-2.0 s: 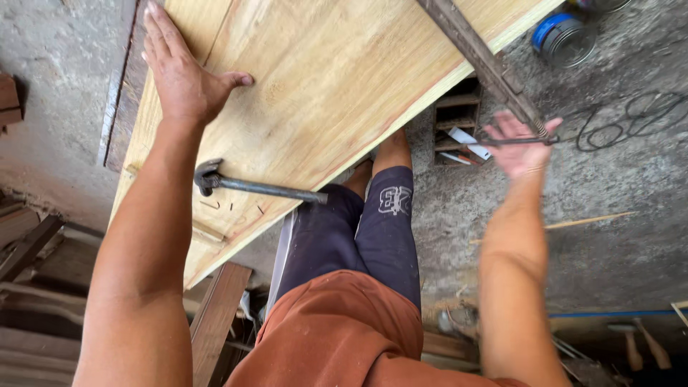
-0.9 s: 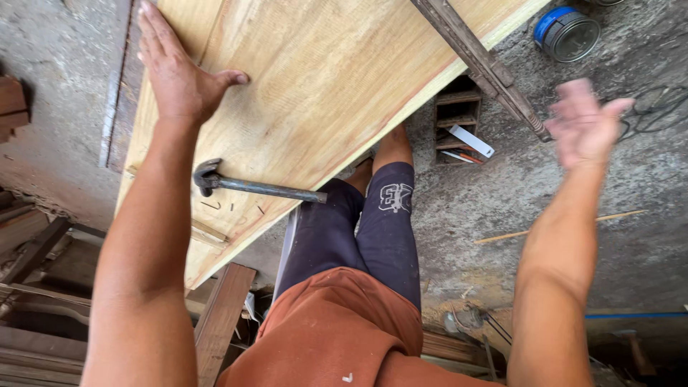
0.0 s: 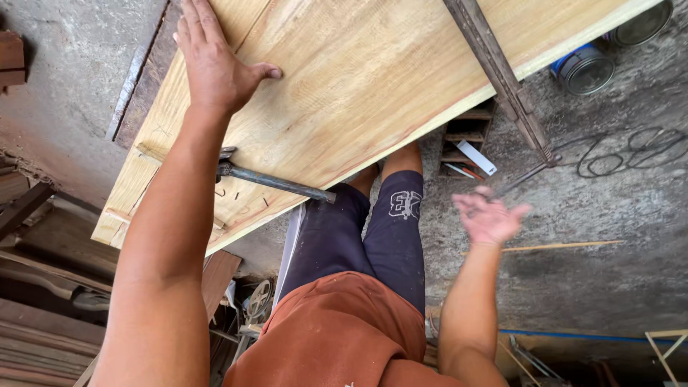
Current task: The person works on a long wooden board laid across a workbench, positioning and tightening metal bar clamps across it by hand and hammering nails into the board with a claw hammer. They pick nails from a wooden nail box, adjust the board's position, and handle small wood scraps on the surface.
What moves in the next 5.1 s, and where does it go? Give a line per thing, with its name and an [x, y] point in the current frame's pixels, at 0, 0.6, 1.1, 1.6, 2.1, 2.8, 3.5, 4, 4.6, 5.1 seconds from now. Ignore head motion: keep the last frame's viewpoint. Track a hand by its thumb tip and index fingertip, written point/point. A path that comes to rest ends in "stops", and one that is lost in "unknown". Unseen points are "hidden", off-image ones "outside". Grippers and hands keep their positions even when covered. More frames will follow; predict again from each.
long metal bar clamp: [486, 52] [488, 75] [487, 65] [504, 83] [505, 56] [515, 12] outside outside outside outside
left hand: [275, 76]/outside [264, 80]/outside [263, 80]/outside [268, 81]/outside [281, 75]/outside [298, 70]/[223, 2] [308, 73]/[231, 1] [308, 75]/[230, 3] [309, 80]/[234, 13] [307, 60]/[283, 30]
right hand: [548, 202]/[490, 186] [543, 151]/[509, 139] [674, 188]/[638, 150] [544, 155]/[523, 127] [566, 160]/[518, 159] [525, 155]/[547, 152] [534, 160]/[611, 146] [541, 174]/[577, 153] [549, 178]/[566, 149] [550, 174]/[565, 159]

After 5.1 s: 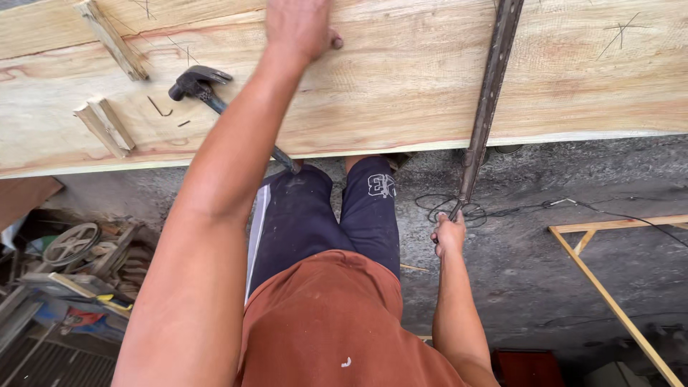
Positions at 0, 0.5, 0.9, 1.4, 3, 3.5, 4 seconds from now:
long metal bar clamp: [492, 77] [501, 79] [505, 71] [523, 62] [481, 116] stops
claw hammer: [218, 105] [218, 105] [218, 105] [218, 105] [368, 193] [399, 183] [401, 184]
small wooden block: [113, 124] [113, 124] [113, 124] [113, 124] [328, 45] [374, 32] [417, 19]
left hand: [338, 38]/outside [348, 146]/[350, 91] [343, 151]/[350, 95] [349, 138]/[364, 85] [343, 42]/[333, 27] unknown
right hand: [440, 212]/[451, 206] [435, 219]/[452, 210] [452, 233]/[454, 213] [475, 211]/[488, 200] [364, 200]/[369, 193] [391, 197]/[397, 187] [397, 192]/[405, 193]

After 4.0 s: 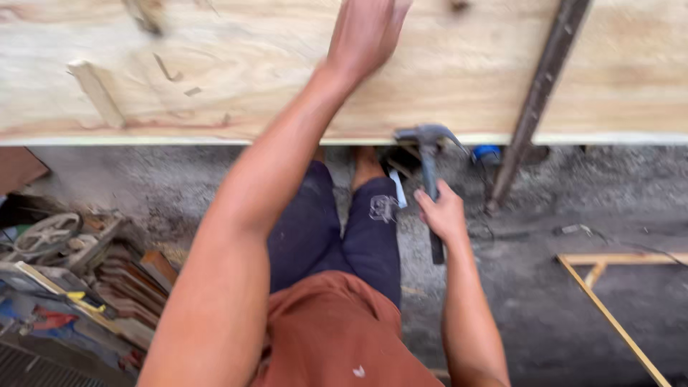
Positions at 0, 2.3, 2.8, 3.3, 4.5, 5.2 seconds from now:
claw hammer: [430, 177] outside outside outside outside outside
small wooden block: [459, 4] [459, 4] [459, 4] hidden outside outside
right hand: [417, 193]/[425, 195] outside outside [605, 21]/outside [567, 0]/outside outside

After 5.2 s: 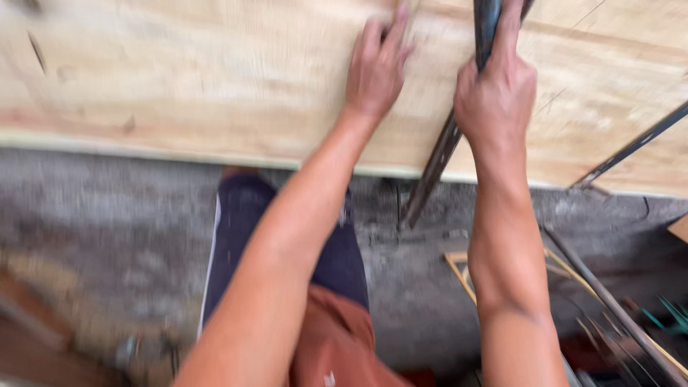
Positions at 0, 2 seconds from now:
left hand: [409, 47]/[404, 4] [404, 68]/[400, 50]
right hand: [481, 67]/[520, 3] [456, 96]/[491, 80]

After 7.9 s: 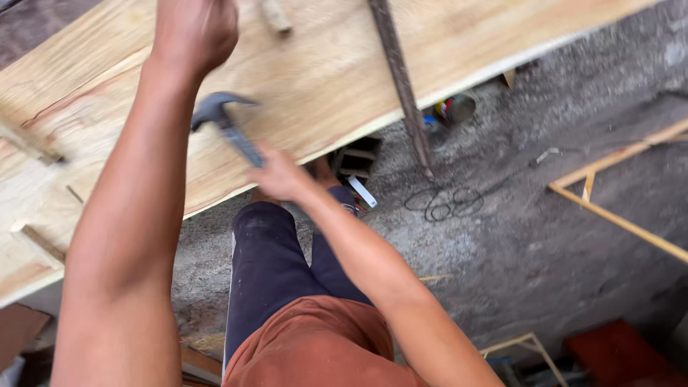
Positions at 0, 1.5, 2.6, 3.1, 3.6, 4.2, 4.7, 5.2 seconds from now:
long metal bar clamp: [393, 59] [358, 18] [365, 0] [365, 0] outside outside outside [387, 11]
claw hammer: [241, 142] [215, 151] stops
left hand: [224, 8]/[226, 9] [320, 154]/[316, 92] [321, 166]/[318, 118] [325, 169]/[329, 118] [330, 173]/[340, 121] [338, 167]/[350, 112] stops
right hand: [252, 177]/[254, 161] [423, 155]/[415, 147] [491, 99]/[512, 84] outside unknown

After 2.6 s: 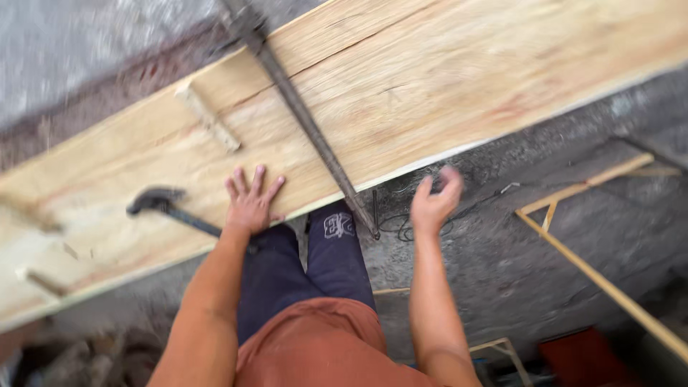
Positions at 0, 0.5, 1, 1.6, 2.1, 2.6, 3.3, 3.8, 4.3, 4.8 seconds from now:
long metal bar clamp: [302, 116] [302, 116] [309, 112] [316, 108] [322, 107] [331, 109] [334, 95] [335, 113] [315, 121] [288, 118]
left hand: [285, 218]/[283, 177] [288, 223]/[291, 180] [293, 225]/[300, 183] [300, 220]/[307, 178] [300, 220]/[307, 178] [300, 219]/[307, 177] [299, 213]/[305, 169] [295, 212]/[298, 171] unknown
right hand: [424, 175]/[441, 165] outside unknown

